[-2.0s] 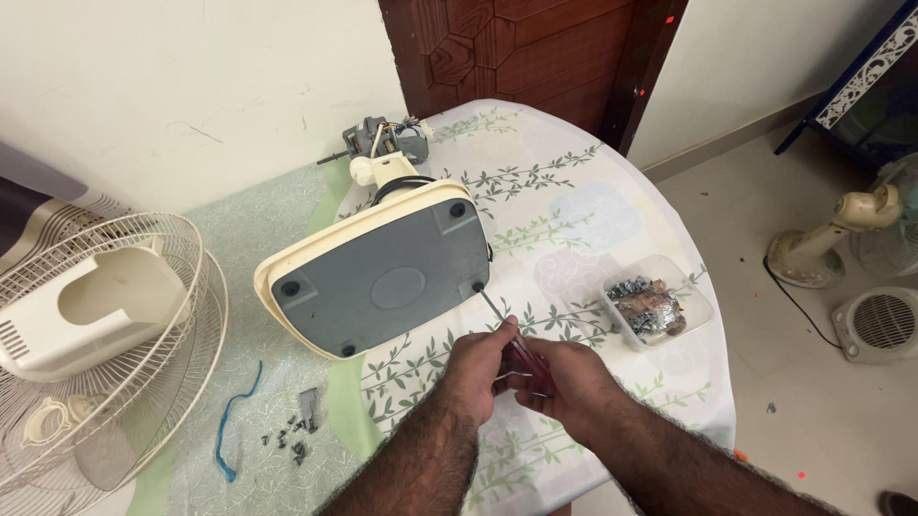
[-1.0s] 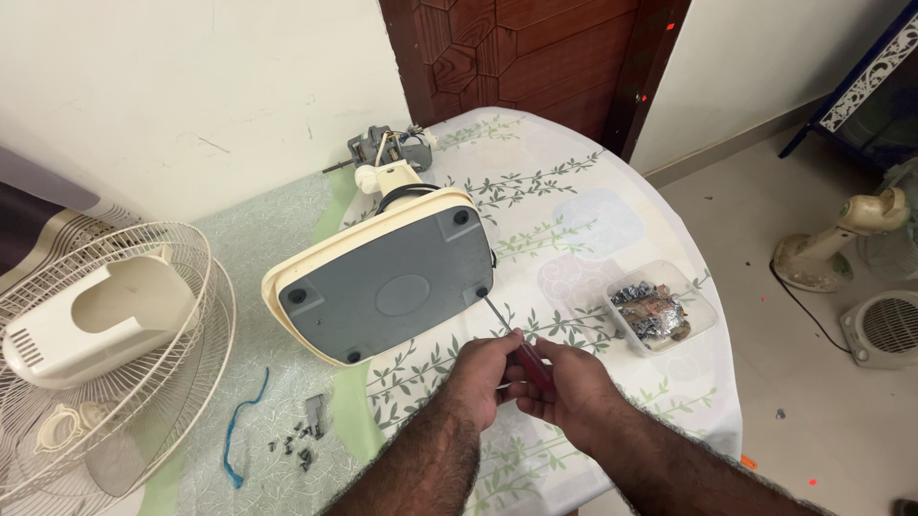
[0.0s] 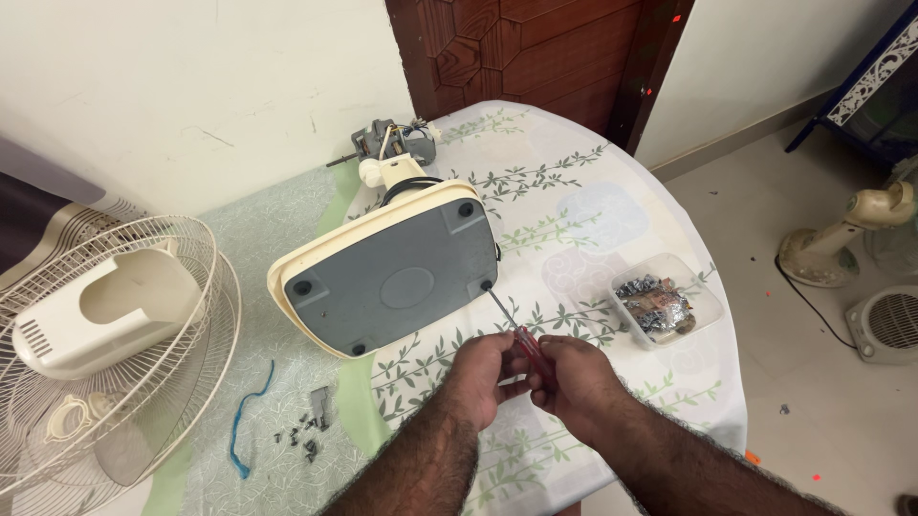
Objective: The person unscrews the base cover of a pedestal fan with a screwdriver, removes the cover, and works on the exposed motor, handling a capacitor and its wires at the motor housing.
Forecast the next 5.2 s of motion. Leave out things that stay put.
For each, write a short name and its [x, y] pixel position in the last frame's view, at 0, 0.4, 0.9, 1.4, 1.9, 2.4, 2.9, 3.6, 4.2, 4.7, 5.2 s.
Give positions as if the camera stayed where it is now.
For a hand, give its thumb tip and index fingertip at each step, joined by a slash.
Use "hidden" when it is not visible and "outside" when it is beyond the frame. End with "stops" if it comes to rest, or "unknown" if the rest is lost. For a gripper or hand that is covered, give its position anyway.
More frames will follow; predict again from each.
left hand: [505, 335]/[523, 342] [517, 331]/[524, 340] [507, 327]/[517, 339] [519, 326]/[525, 340] [526, 321]/[517, 339] [520, 323]/[528, 342] [522, 319]/[520, 343] [519, 324]/[529, 344] [527, 324]/[522, 346] [517, 324]/[534, 338] [526, 325]/[521, 346]
right hand: [547, 346]/[527, 345] [531, 343]/[530, 350] [536, 349]/[531, 353] [546, 341]/[531, 348] [541, 343]/[540, 346] [551, 346]/[529, 352] [530, 344]/[527, 354] [552, 343]/[531, 358] [534, 355]/[535, 359] [548, 346]/[529, 348] [516, 355]/[522, 367]

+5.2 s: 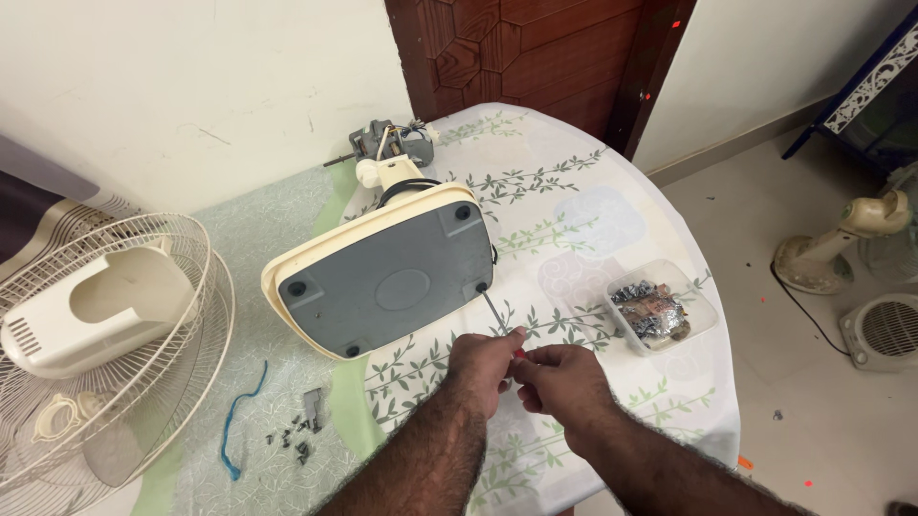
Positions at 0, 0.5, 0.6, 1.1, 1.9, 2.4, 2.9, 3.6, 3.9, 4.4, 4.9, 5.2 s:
red-handled screwdriver: [516, 347] [518, 344] [517, 345] [514, 347] [518, 344] [517, 333] [509, 330] [506, 337] [514, 337] [509, 330] [509, 336] [514, 326]
cream fan body with base and exposed motor: [386, 254] [386, 254] [386, 254] [386, 254] [386, 254] [386, 254] [395, 247] [385, 241] [385, 241] [386, 239] stops
left hand: [521, 330]/[515, 351] [512, 328]/[518, 345] [513, 327]/[520, 343] [518, 332]/[516, 353] [510, 312]/[503, 340] [455, 215]/[447, 225] [453, 219]/[410, 202] [449, 237]/[404, 216] stops
right hand: [510, 360]/[516, 372] [534, 352]/[518, 356] [533, 349]/[515, 359] [512, 361]/[517, 371] [532, 352]/[522, 361] [514, 338]/[519, 356] [507, 333]/[519, 352] [506, 333]/[506, 353] [512, 330]/[515, 352] [501, 330]/[525, 354] [511, 325]/[508, 352] [508, 328]/[529, 357]

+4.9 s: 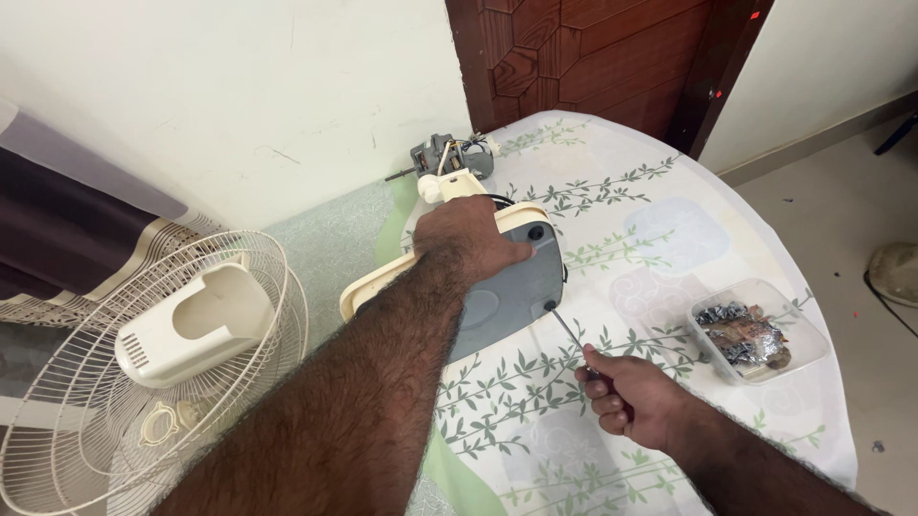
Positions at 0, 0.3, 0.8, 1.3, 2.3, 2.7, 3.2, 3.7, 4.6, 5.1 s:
red-handled screwdriver: [587, 361] [590, 349] [588, 358] [591, 359] [583, 354] [586, 354] [588, 350] [588, 362] [552, 422] [478, 463]
left hand: [531, 258]/[481, 240] [532, 257]/[483, 236] [531, 255]/[484, 233] [532, 256]/[485, 233] [531, 256]/[486, 231] [533, 255]/[486, 230] [537, 252]/[488, 235] [540, 254]/[490, 230] [391, 331]/[367, 308] [324, 477]/[310, 463]
right hand: [588, 349]/[587, 379] [584, 352]/[607, 383] [587, 350]/[586, 378] [587, 348]/[586, 375] [578, 342]/[590, 373] [579, 341]/[591, 371] [580, 338]/[591, 366] [576, 346]/[588, 376] [542, 426]/[542, 424] [467, 457]/[478, 451]

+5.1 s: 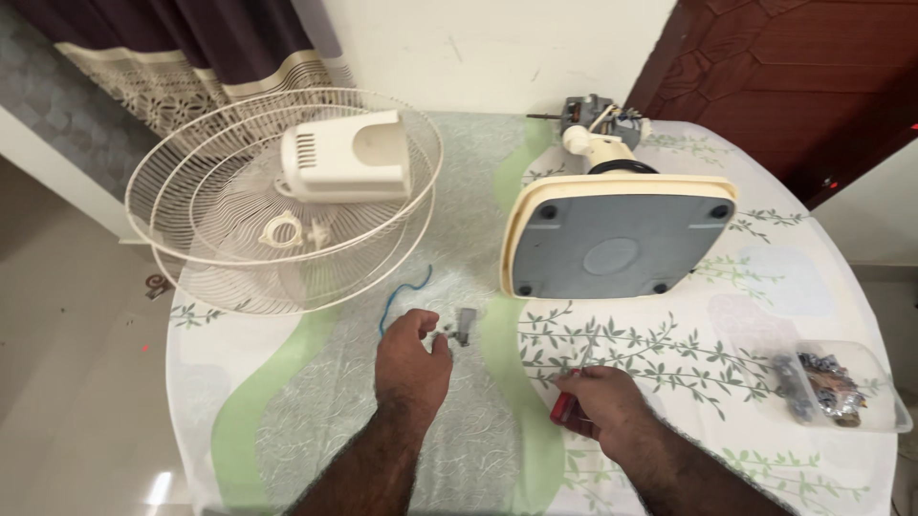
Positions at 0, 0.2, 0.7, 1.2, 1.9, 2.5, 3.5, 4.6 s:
red-handled screwdriver: [574, 387] [513, 384] [427, 342] [435, 332] [521, 322] stops
cream fan body with base and exposed motor: [611, 215] [611, 215] [611, 215] [611, 215] [611, 215] [611, 215] [618, 203] [634, 195]
left hand: [444, 337]/[435, 319] [411, 359]/[402, 342] [374, 364]/[374, 357] [376, 363]/[376, 357] [438, 318]/[429, 311] [607, 158]/[570, 143] [624, 227]/[599, 195] [630, 249]/[608, 215]
right hand: [560, 379]/[565, 380] [517, 389]/[528, 380] [457, 363]/[475, 356] [458, 354]/[484, 349] [605, 293]/[605, 301] [743, 129]/[738, 142] [647, 175]/[682, 169] [666, 189]/[697, 185]

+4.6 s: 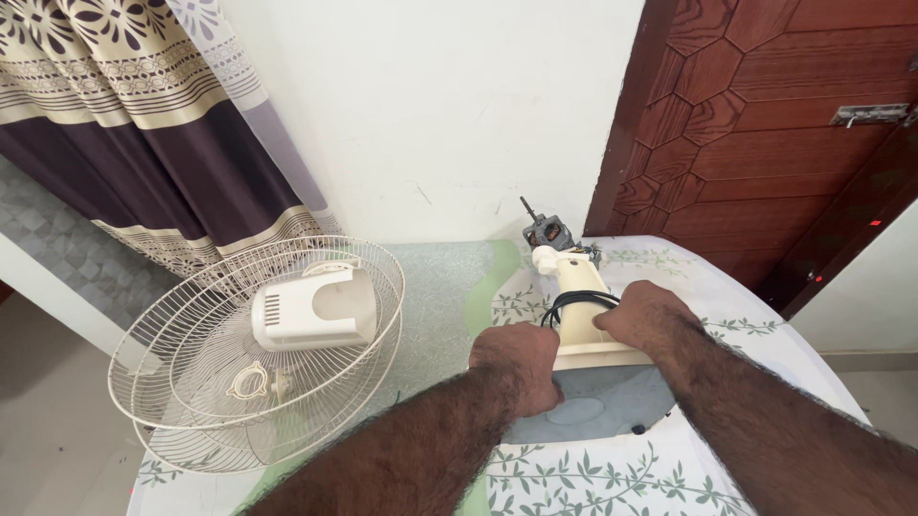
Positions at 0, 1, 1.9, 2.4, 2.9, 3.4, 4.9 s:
cream fan body with base and exposed motor: [581, 327] [585, 334] [597, 343] [602, 345] [606, 345] [616, 355] [645, 420]
left hand: [553, 402]/[534, 364] [554, 421]/[538, 385] [557, 461]/[542, 421] [550, 482]/[542, 421] [545, 480]/[552, 418] [553, 506]/[562, 438] outside
right hand: [600, 326]/[633, 318] [609, 330]/[641, 333] [624, 362]/[646, 366] [631, 381]/[650, 387] [633, 391]/[652, 397] [626, 414]/[683, 388] [635, 351]/[672, 307]

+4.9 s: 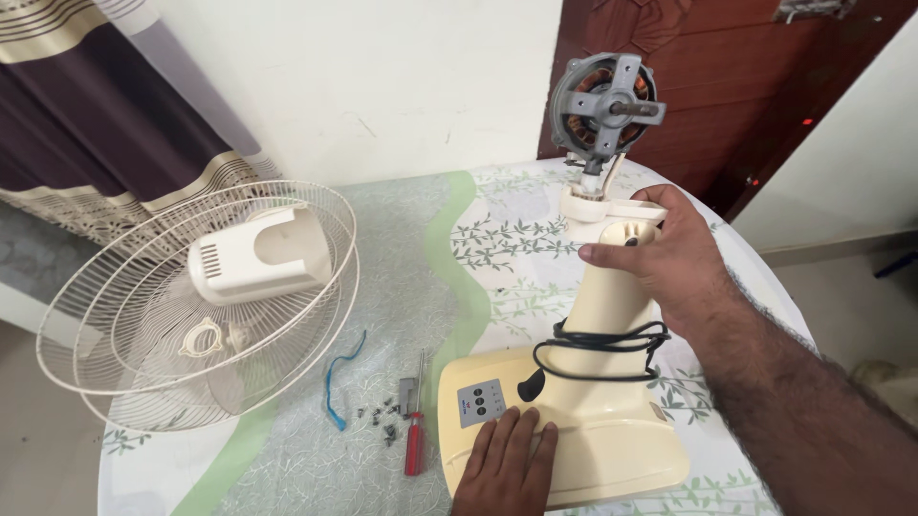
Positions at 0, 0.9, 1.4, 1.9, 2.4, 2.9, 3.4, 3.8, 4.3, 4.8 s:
cream fan body with base and exposed motor: [600, 322] [622, 313] [605, 279] [568, 247] [567, 259] [572, 267] [573, 276] [575, 279] [609, 268] [590, 263]
left hand: [547, 461]/[546, 422] [656, 258]/[617, 203] [637, 224]/[605, 160] [595, 192]/[562, 137] [603, 205]/[575, 156] [599, 213]/[577, 170] [604, 211]/[578, 177] [607, 213]/[577, 174] [616, 221]/[611, 176] [598, 166]/[608, 136]
right hand: [584, 252]/[619, 206] [602, 281]/[648, 242] [595, 246]/[635, 216] [565, 216]/[566, 160] [598, 211]/[589, 156] [695, 158]/[674, 143] [588, 246]/[594, 187] [580, 248]/[582, 206] [618, 267]/[609, 229] [580, 254]/[574, 245]

